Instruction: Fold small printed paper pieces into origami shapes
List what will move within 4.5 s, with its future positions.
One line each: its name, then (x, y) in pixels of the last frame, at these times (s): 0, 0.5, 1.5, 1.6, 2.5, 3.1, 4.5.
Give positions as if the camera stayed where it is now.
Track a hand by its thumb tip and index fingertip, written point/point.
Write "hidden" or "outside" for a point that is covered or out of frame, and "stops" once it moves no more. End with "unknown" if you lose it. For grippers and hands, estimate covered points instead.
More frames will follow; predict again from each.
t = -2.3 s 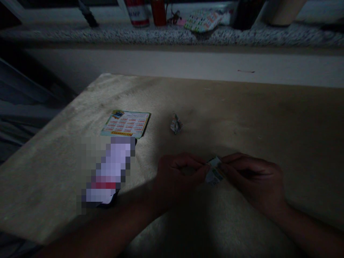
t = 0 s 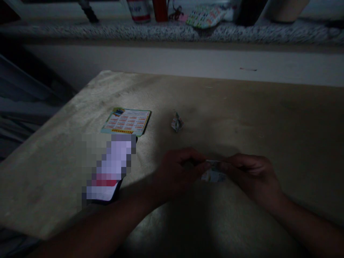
small printed paper square: (213, 171) (215, 170) (216, 159) (215, 162) (212, 156) (215, 162) (217, 172)
left hand: (211, 166)/(208, 168) (212, 169)/(205, 172) (212, 169)/(214, 177) (216, 175)/(218, 182) (215, 167)/(218, 186) (217, 172)/(219, 186) (219, 182)/(209, 193)
right hand: (218, 166)/(219, 169) (212, 170)/(213, 170) (215, 173)/(214, 174) (215, 178)/(214, 179) (216, 168)/(218, 180) (218, 171)/(220, 180) (217, 175)/(222, 183)

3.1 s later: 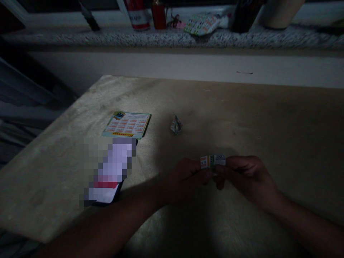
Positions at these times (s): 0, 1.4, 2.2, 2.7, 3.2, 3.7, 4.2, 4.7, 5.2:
small printed paper square: (213, 163) (216, 173) (217, 174) (217, 177) (216, 173) (214, 174) stops
left hand: (215, 172)/(218, 187) (217, 183)/(208, 194) (217, 187)/(210, 197) (218, 190)/(207, 199) (216, 186)/(207, 195) (216, 187)/(203, 195) (218, 188)/(202, 195) (218, 190)/(205, 198) (219, 191)/(207, 201)
right hand: (215, 172)/(218, 180) (215, 176)/(220, 183) (221, 170)/(223, 185) (222, 168)/(231, 185) (218, 170)/(223, 183) (218, 168)/(226, 185) (217, 173)/(215, 178) (215, 175)/(216, 182) (211, 182)/(215, 185)

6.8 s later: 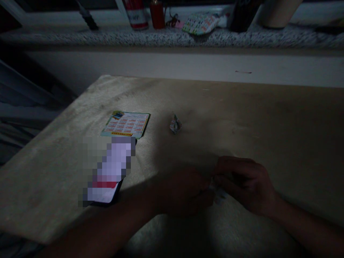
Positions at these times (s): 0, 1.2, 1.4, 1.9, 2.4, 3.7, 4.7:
small printed paper square: (217, 190) (217, 192) (218, 193) (219, 190) (217, 184) (214, 171) (211, 170)
right hand: (215, 178)/(213, 182) (218, 179)/(217, 185) (217, 180)/(221, 193) (226, 181)/(226, 198) (230, 176)/(226, 192) (224, 193)/(214, 195) (221, 182)/(216, 188)

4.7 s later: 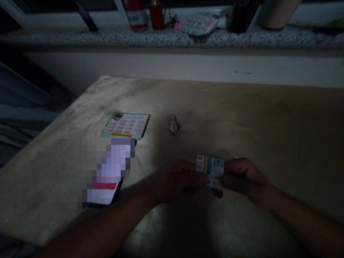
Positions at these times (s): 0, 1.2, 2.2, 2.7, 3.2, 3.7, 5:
small printed paper square: (211, 171) (215, 180) (214, 179) (214, 179) (216, 183) (216, 186) (212, 182)
left hand: (213, 182)/(217, 190) (216, 190)/(202, 195) (213, 189)/(206, 195) (213, 189)/(207, 195) (217, 193)/(204, 202) (218, 197)/(202, 203) (214, 192)/(210, 203)
right hand: (221, 184)/(216, 190) (225, 175)/(222, 183) (230, 163)/(221, 171) (230, 166)/(225, 172) (218, 179)/(216, 184) (218, 186)/(214, 188) (218, 184)/(218, 189)

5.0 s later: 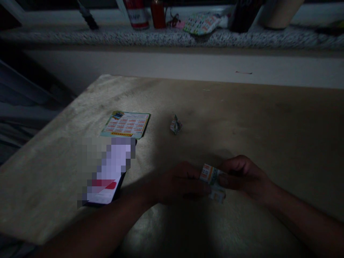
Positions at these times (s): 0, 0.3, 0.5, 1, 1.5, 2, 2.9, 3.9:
small printed paper square: (213, 182) (215, 186) (216, 187) (213, 176) (214, 179) (214, 175) (220, 173) (212, 167)
right hand: (219, 185)/(219, 190) (224, 189)/(228, 198) (225, 186)/(231, 195) (219, 171)/(222, 183) (217, 173)/(223, 186) (224, 170)/(227, 182) (223, 169)/(221, 178) (226, 175)/(225, 168)

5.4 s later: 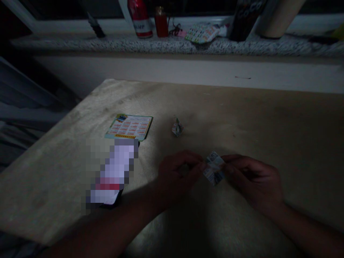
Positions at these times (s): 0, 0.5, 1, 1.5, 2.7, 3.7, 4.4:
small printed paper square: (214, 168) (215, 173) (215, 176) (214, 176) (211, 175) (212, 176) (216, 173)
left hand: (205, 167)/(203, 170) (207, 171)/(201, 177) (214, 171)/(213, 174) (212, 170)/(211, 177) (210, 167)/(208, 178) (211, 169)/(208, 178) (217, 176)/(214, 179)
right hand: (224, 169)/(225, 172) (224, 169)/(226, 177) (221, 172)/(225, 179) (220, 171)/(225, 179) (214, 174)/(224, 169) (218, 174)/(240, 172) (217, 171)/(244, 174)

